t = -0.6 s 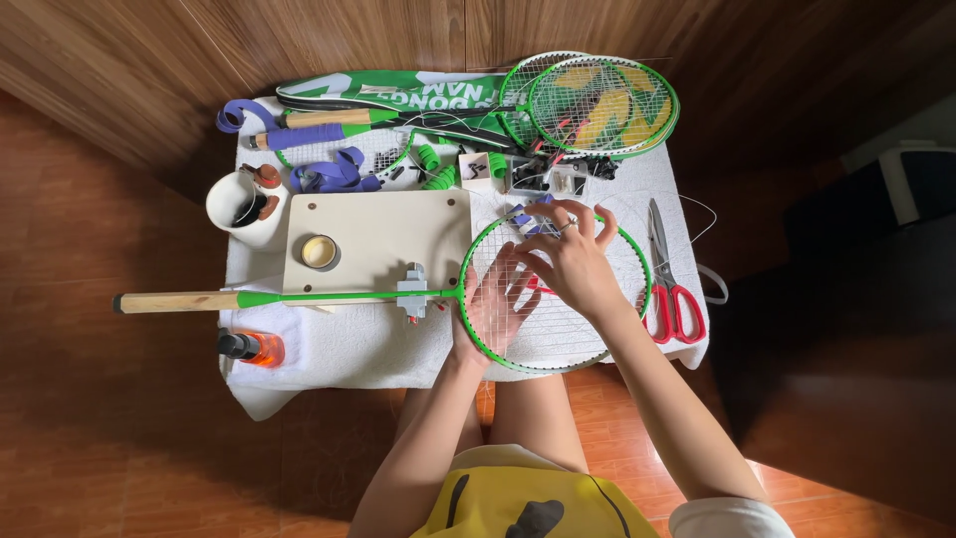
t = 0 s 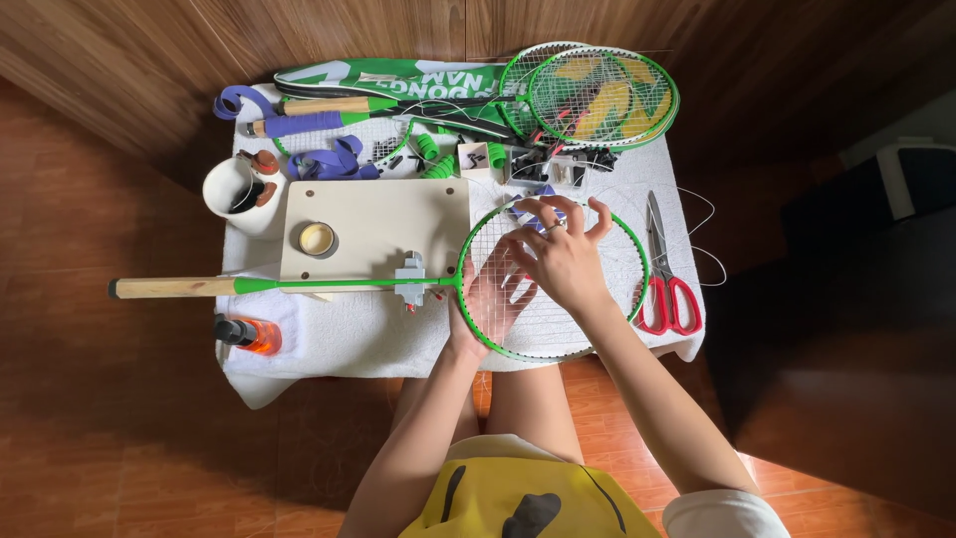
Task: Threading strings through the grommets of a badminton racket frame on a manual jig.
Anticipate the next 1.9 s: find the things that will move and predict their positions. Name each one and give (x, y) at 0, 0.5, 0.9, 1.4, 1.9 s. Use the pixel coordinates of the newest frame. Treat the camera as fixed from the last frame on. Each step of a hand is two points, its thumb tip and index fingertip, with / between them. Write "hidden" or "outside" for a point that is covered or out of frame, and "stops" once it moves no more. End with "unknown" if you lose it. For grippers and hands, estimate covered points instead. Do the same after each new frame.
thin white racket string: (512, 245) (517, 238) (514, 223) (505, 214) (519, 235)
left hand: (465, 256)/(507, 241) (462, 258)/(508, 239) (462, 259)/(506, 238) (459, 261)/(505, 237) (444, 264)/(493, 237)
right hand: (511, 249)/(513, 241) (515, 239)/(523, 210) (512, 239)/(512, 208) (517, 238)/(501, 209) (518, 247)/(519, 229)

